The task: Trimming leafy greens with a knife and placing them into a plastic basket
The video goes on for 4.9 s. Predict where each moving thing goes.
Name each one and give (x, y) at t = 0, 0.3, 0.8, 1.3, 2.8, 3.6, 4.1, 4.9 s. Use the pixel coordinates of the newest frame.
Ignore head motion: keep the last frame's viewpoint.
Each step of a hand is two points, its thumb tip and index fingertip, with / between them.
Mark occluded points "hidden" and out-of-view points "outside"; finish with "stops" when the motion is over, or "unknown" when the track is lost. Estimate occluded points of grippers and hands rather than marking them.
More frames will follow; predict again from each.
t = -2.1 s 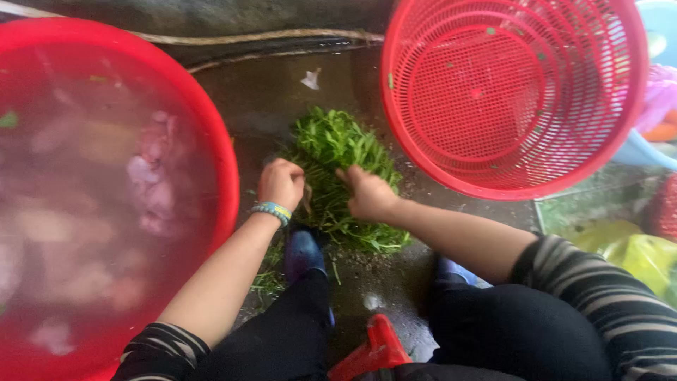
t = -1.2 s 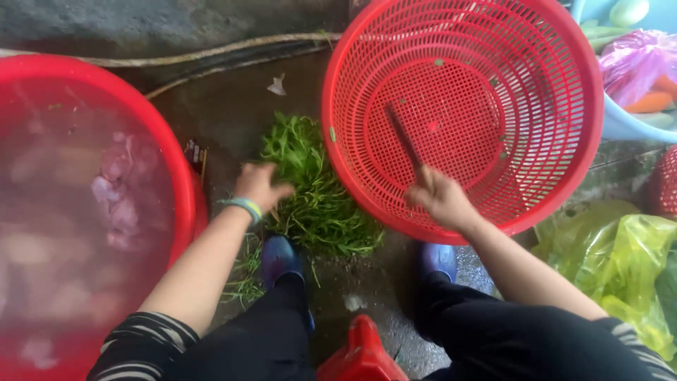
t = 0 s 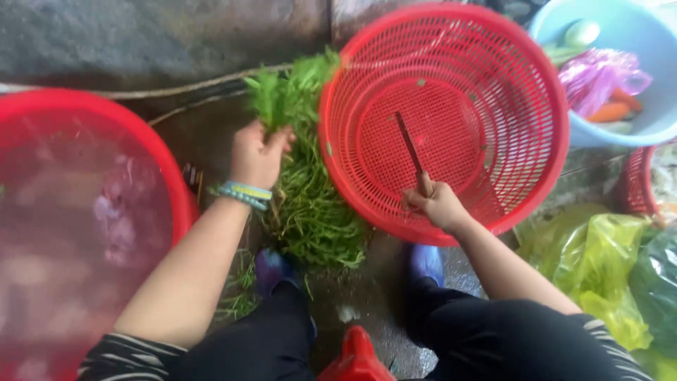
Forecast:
large red plastic colander basket: (442, 124) (446, 107) stops
wooden-handled knife: (416, 161) (479, 134) (492, 148) (467, 158) (457, 174) (484, 168) (452, 172) (457, 191)
bunch of leafy greens: (286, 101) (415, 80) (424, 120) (423, 127) (418, 130) (410, 140) (415, 132) (444, 152)
left hand: (290, 124)/(287, 138) (394, 105)/(398, 94) (415, 122)/(412, 116) (411, 135)/(409, 130) (425, 131)/(414, 136) (408, 136)/(400, 134) (415, 125)/(413, 127) (430, 173)/(415, 183)
right hand: (401, 188)/(410, 196) (450, 156)/(447, 158) (491, 137)/(475, 132) (473, 129)/(467, 110) (443, 144)/(438, 148) (498, 117)/(485, 136) (452, 147)/(439, 145) (444, 144)/(442, 166)

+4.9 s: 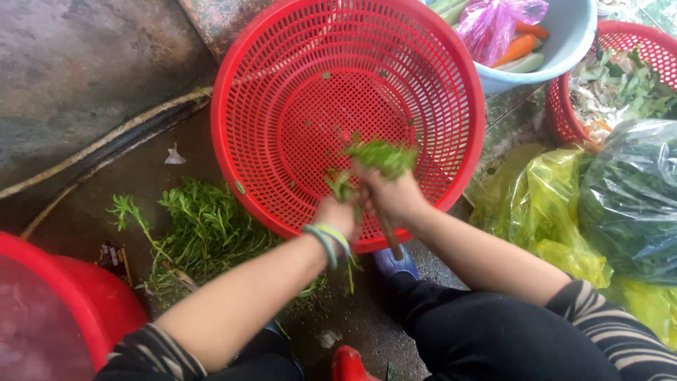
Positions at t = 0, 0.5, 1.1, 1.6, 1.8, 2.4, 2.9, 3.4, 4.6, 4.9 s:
wooden-handled knife: (383, 217) (398, 211) (383, 182) (379, 208) (377, 221) (378, 216) (370, 221) (349, 237) (390, 229) (393, 202)
bunch of leafy greens: (362, 171) (359, 172) (356, 183) (346, 173) (339, 174) hidden hidden hidden hidden hidden
bunch of leafy greens: hidden hidden hidden hidden hidden hidden (204, 221) (299, 175) (348, 183) (344, 190)
left hand: (359, 193)/(350, 205) (354, 192)/(353, 183) (344, 209)/(343, 199) (342, 200)/(340, 194) (337, 208)/(332, 205) (305, 294)/(301, 291) (206, 240)/(206, 233) (294, 207)/(291, 201) (333, 196)/(331, 193) (335, 199)/(338, 195)
right hand: (354, 170)/(360, 195) (356, 170)/(360, 175) (349, 173)/(359, 168) (359, 178)/(345, 180) (349, 190)/(340, 193) (354, 178)/(359, 199) (345, 184)/(349, 202) (327, 224)/(324, 232) (348, 188)/(361, 209) (388, 163)/(370, 182)

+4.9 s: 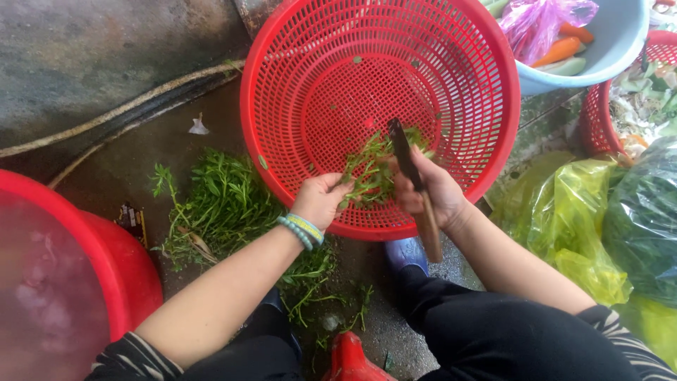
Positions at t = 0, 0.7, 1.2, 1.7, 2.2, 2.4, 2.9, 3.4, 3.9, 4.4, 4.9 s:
wooden-handled knife: (416, 188) (404, 210) (393, 202) (390, 203) (386, 206) (398, 218) (404, 191) (398, 197) (376, 204) (400, 196) (394, 206)
bunch of leafy greens: (367, 173) (389, 218) hidden hidden hidden hidden hidden hidden hidden hidden hidden
bunch of leafy greens: hidden hidden hidden (180, 149) (368, 180) (381, 177) hidden hidden hidden hidden hidden
leafy green sprig: hidden hidden hidden hidden hidden hidden hidden (177, 153) (354, 178) hidden hidden
left hand: (357, 180)/(360, 177) (359, 250)/(374, 245) (224, 221)/(212, 207) (186, 185)/(184, 185) (336, 208)/(340, 205) (333, 200)/(339, 194) (336, 265)/(338, 227) (188, 195)/(189, 198) (320, 205)/(325, 196) (308, 269)/(306, 262) (234, 201)/(230, 200)
right hand: (416, 149)/(395, 167) (390, 159)/(382, 161) (375, 160)/(374, 183) (375, 165)/(373, 186) (380, 189)/(363, 194) (363, 196)/(351, 183) (390, 150)/(391, 172) (379, 157)/(385, 178) (356, 181)/(341, 170) (386, 157)/(388, 180) (376, 167)/(369, 189)

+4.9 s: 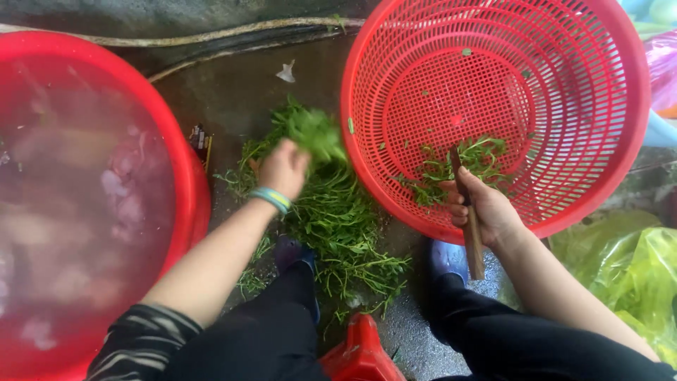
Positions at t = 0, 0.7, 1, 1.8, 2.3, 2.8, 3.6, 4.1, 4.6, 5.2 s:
wooden-handled knife: (467, 212) (480, 229) (486, 229) (468, 203) (450, 201) (444, 229) (459, 207) (451, 200) (449, 203) (447, 218)
bunch of leafy greens: (310, 135) (450, 167) (473, 172) hidden hidden hidden hidden hidden hidden hidden
leafy green sprig: hidden hidden hidden (332, 154) (389, 145) (418, 224) hidden hidden hidden hidden
bunch of leafy greens: hidden hidden hidden hidden hidden hidden (316, 145) (360, 105) (408, 134) (396, 135)
left hand: (306, 156)/(300, 153) (426, 182)/(430, 171) (438, 188)/(427, 194) (321, 162)/(321, 159) (352, 153)/(354, 145) (409, 231)/(410, 236) (300, 172)/(295, 157) (360, 158)/(351, 142) (408, 181)/(389, 164) (402, 171)/(384, 163)
right hand: (461, 167)/(444, 186) (454, 202)/(444, 200) (452, 184)/(463, 216) (466, 159)/(454, 179) (446, 172)/(425, 184) (424, 177)/(425, 198) (454, 161)/(437, 181) (450, 180)/(418, 167) (445, 184)/(432, 172) (418, 185)/(423, 201)

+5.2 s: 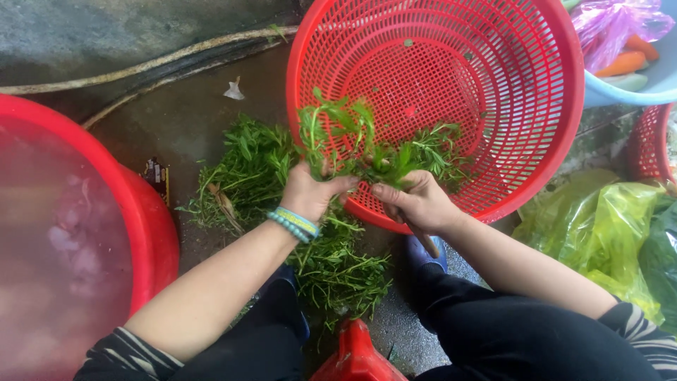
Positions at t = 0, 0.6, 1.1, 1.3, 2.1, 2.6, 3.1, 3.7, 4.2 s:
wooden-handled knife: (408, 217) (427, 190) (422, 208) (420, 217) (413, 217) (428, 191) (418, 223) (401, 239) (402, 231)
bunch of leafy greens: (344, 143) (347, 137) (362, 147) (354, 145) (381, 166) (364, 187) (313, 178) (331, 196) (331, 198)
left hand: (357, 178)/(338, 172) (354, 184)/(337, 175) (363, 193)/(341, 192) (368, 188)/(348, 190) (367, 213)/(357, 196) (370, 192)/(363, 188) (313, 146)/(318, 176) (355, 215)/(338, 203) (357, 222)/(339, 200)
right hand: (375, 189)/(383, 204) (414, 150)/(405, 163) (405, 170)/(407, 177) (382, 178)/(381, 190) (390, 197)/(392, 206) (410, 128)/(411, 164) (391, 189)/(384, 213) (371, 214)/(358, 197) (364, 218)/(357, 198)

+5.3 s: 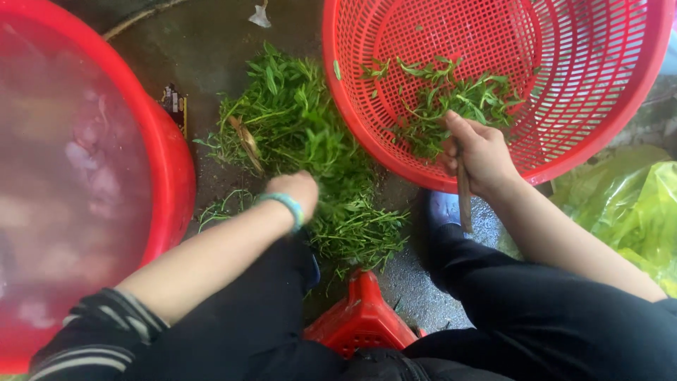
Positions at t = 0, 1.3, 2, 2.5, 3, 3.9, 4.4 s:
wooden-handled knife: (462, 178) (448, 177) (432, 196) (427, 175) (429, 174) (451, 156) (436, 175)
bunch of leafy greens: (323, 153) (342, 118) (339, 122) (344, 119) (320, 111) (345, 121) (348, 113)
left hand: (311, 203)/(301, 190) (344, 151)/(347, 141) (352, 152)/(347, 136) (354, 156)/(348, 143) (347, 135)/(338, 124) (366, 140)/(362, 133) (373, 149)/(367, 133)
right hand: (446, 111)/(440, 126) (427, 161)/(403, 121) (419, 192)/(377, 168) (416, 171)/(395, 145) (403, 168)/(389, 134) (451, 104)/(454, 161) (416, 142)/(412, 156)

